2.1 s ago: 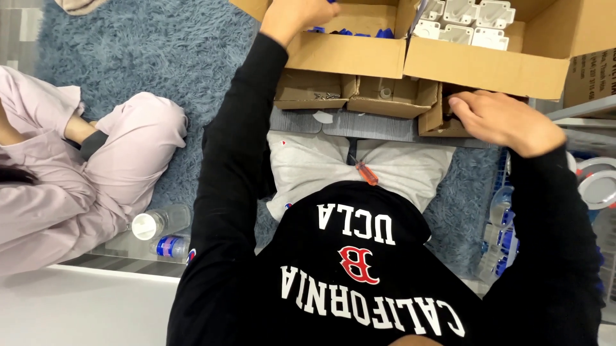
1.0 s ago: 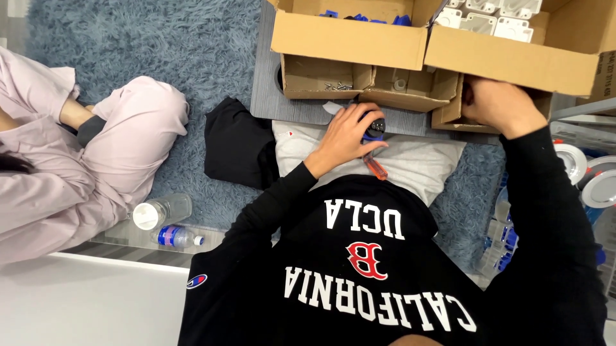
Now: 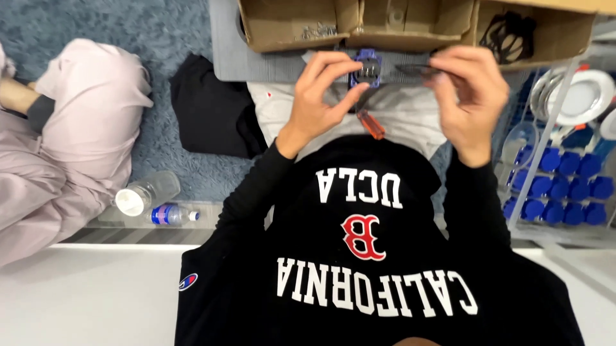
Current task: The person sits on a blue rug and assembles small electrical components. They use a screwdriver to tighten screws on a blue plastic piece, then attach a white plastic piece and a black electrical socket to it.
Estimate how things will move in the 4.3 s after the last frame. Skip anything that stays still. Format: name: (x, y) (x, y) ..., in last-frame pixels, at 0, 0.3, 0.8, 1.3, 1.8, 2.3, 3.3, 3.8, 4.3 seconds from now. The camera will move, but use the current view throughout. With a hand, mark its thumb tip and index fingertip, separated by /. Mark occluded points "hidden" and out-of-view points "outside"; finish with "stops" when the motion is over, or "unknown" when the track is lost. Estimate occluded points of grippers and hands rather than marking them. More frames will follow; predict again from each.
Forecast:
black rubber gasket: (416, 69) (387, 70) (382, 68) (375, 67) (372, 70) (371, 69) (370, 73) stops
left hand: (366, 85)/(359, 67) (358, 77)/(365, 68) (350, 73)/(376, 69) (359, 82)/(361, 81) (358, 82)/(361, 81) (355, 80)/(360, 81) (362, 90)/(360, 83) (354, 86)/(359, 87) (367, 97)/(352, 74)
right hand: (440, 67)/(433, 63) (405, 70)/(404, 59) (402, 63)/(402, 55) (400, 72)/(397, 61) (386, 79)/(385, 79) (385, 78)/(383, 76) (386, 81)/(384, 81) (390, 82)/(381, 86) (385, 88)/(380, 89)

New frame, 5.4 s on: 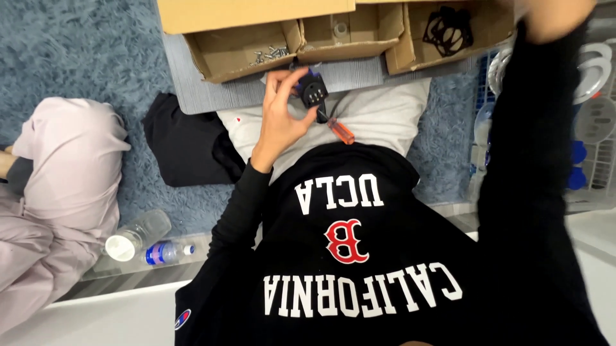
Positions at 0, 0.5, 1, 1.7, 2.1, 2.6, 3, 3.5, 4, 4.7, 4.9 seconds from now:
blue socket with black terminal core: (311, 89) (311, 91) (303, 87) (305, 98) (323, 97) (317, 99) (309, 98) (312, 100) (303, 91) (292, 96) (299, 102)
white plastic housing: hidden hidden outside (338, 81) (341, 85) (313, 82) (307, 81) (311, 85) (306, 77) (300, 84) (308, 88)
small translucent grommet: (340, 30) (340, 30) (340, 30) (340, 30) (340, 30) (340, 30) (340, 30) hidden hidden (344, 31) (356, 48)
left hand: (314, 108)/(304, 71) (321, 109)/(305, 66) (303, 97)/(300, 64) (320, 113)/(310, 79) (333, 112)/(335, 84) (337, 128)/(315, 58) (332, 114)/(307, 63) (333, 109)/(311, 69) (324, 93)/(304, 65) (315, 95)/(303, 69) (314, 104)/(303, 74)

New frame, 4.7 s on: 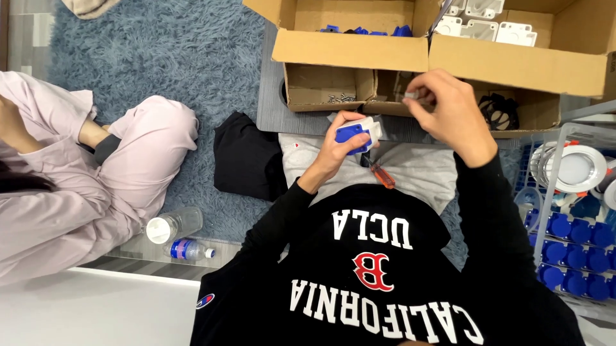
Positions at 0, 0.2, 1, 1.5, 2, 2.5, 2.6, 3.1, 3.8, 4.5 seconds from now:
blue socket with black terminal core: (352, 138) (358, 143) (364, 148) (368, 153) (380, 163) (372, 149) (370, 145) (377, 136) (383, 133) (383, 134)
white plastic housing: (362, 130) (369, 133) (373, 134) (372, 137) (381, 144) (374, 137) (373, 134) (373, 138) (379, 136) (379, 137)
small translucent grommet: (411, 96) (422, 110) (396, 139) (396, 143) hidden hidden hidden hidden hidden hidden
orange-handled screwdriver: (383, 176) (383, 176) (383, 176) (383, 176) (383, 176) (383, 176) (386, 176) (400, 175) (440, 125) (398, 100)
left hand: (373, 141)/(367, 119) (371, 148)/(366, 123) (380, 161)/(371, 126) (387, 169)/(374, 124) (398, 178)/(380, 129) (392, 164)/(376, 126) (390, 167)/(373, 124) (387, 153)/(375, 121) (392, 154)/(373, 119) (392, 156)/(369, 118)
right hand: (408, 105)/(408, 91) (416, 110)/(416, 101) (399, 144)/(396, 137) (396, 144)/(396, 143) (403, 141)/(402, 146) (389, 161)/(388, 159) (379, 172)/(382, 166) (396, 182)/(390, 173) (483, 125)/(493, 115) (411, 99)/(427, 81)

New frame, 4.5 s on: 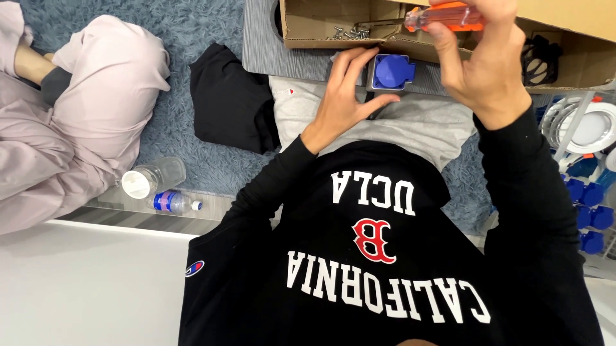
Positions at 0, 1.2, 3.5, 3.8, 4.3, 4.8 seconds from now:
orange-handled screwdriver: (438, 17) (546, 16) outside outside outside outside
small metal screw: hidden (354, 14) (414, 53) (412, 50) hidden hidden
left hand: (398, 99)/(376, 49) (353, 18)/(357, 6) (400, 90)/(392, 61) (400, 82)/(392, 55) stops
right hand: (436, 23)/outside (585, 22)/(549, 7) (442, 7)/(469, 5) (443, 8)/outside outside outside

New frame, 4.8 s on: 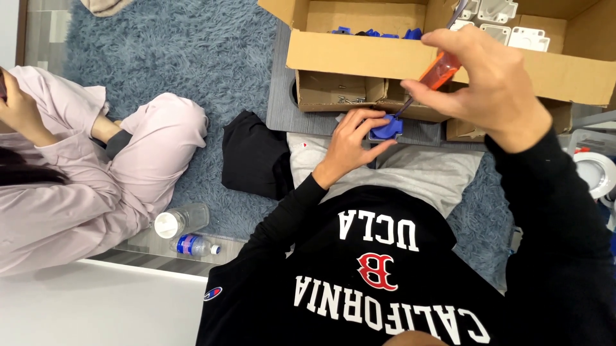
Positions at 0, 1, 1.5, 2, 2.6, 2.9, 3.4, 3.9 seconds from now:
orange-handled screwdriver: (436, 74) (432, 80) (427, 77) (429, 88) (429, 80) (430, 84) stops
right hand: (405, 76)/(429, 41) (410, 88)/(417, 45) (402, 85)/(422, 45) (435, 97)/(412, 53) (430, 90)/(414, 41) (412, 98)/(420, 60) (424, 91)/(416, 63) (428, 95)/(413, 56)

